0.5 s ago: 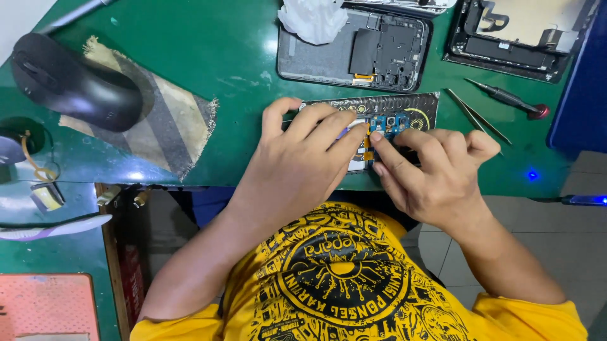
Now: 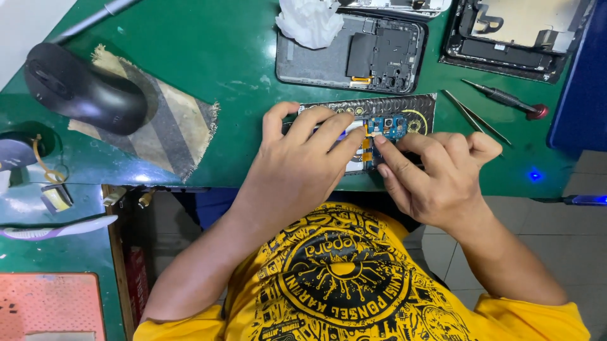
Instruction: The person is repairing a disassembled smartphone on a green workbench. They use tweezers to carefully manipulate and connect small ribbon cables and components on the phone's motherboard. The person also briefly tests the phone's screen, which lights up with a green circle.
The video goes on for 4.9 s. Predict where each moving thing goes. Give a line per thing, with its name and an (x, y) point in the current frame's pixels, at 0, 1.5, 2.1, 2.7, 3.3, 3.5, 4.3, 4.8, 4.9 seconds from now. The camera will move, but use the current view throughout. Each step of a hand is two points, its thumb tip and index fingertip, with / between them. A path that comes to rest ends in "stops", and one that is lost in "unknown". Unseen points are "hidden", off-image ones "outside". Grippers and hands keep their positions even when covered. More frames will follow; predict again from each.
opened smartphone with blue motherboard: (360, 147) (363, 146) (374, 151) (372, 156) stops
precision screwdriver with red cap: (506, 99) (506, 99) (506, 99) (506, 99) (506, 94) (505, 97) (497, 132) (489, 148) (486, 146)
left hand: (349, 147)/(357, 131) (357, 154)/(369, 129) (369, 162)/(382, 127) (413, 59)/(405, 48) (411, 36)/(396, 44) (402, 37)/(394, 42) (415, 74)/(410, 69) (416, 116)/(402, 69) (420, 121)/(404, 74)
right hand: (383, 167)/(378, 137) (386, 183)/(380, 154) (435, 178)/(441, 147) (473, 148)/(483, 127) (512, 105)/(525, 90) (514, 105)/(525, 97) (499, 145)/(512, 132) (526, 168)/(529, 151) (519, 164)/(524, 148)

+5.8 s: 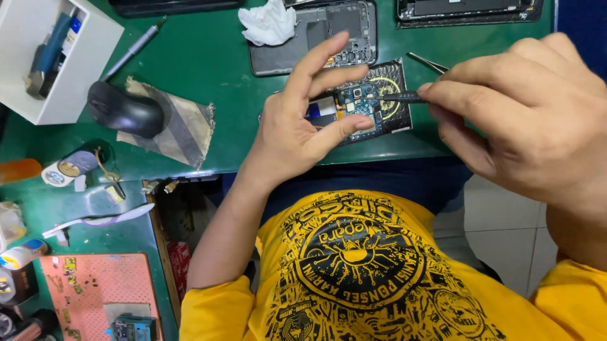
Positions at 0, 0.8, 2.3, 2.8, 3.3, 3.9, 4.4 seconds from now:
opened smartphone with blue motherboard: (327, 114) (308, 116) (312, 112) (321, 111) (331, 119) (338, 172) (332, 183)
precision screwdriver with red cap: (415, 97) (369, 97) hidden (483, 40) (477, 62) stops
left hand: (367, 118)/(339, 41) (282, 112)/(268, 90) (286, 109)/(278, 89) (325, 138)/(308, 90) (339, 140)/(306, 97) (340, 174)/(340, 160) (327, 182)/(332, 166)
right hand: (425, 99)/(423, 87) (386, 86)/(375, 92) (401, 89)/(396, 90) (486, 54)/(490, 28) (418, 117)/(433, 72) (377, 156)/(366, 152) (377, 133)/(364, 105)

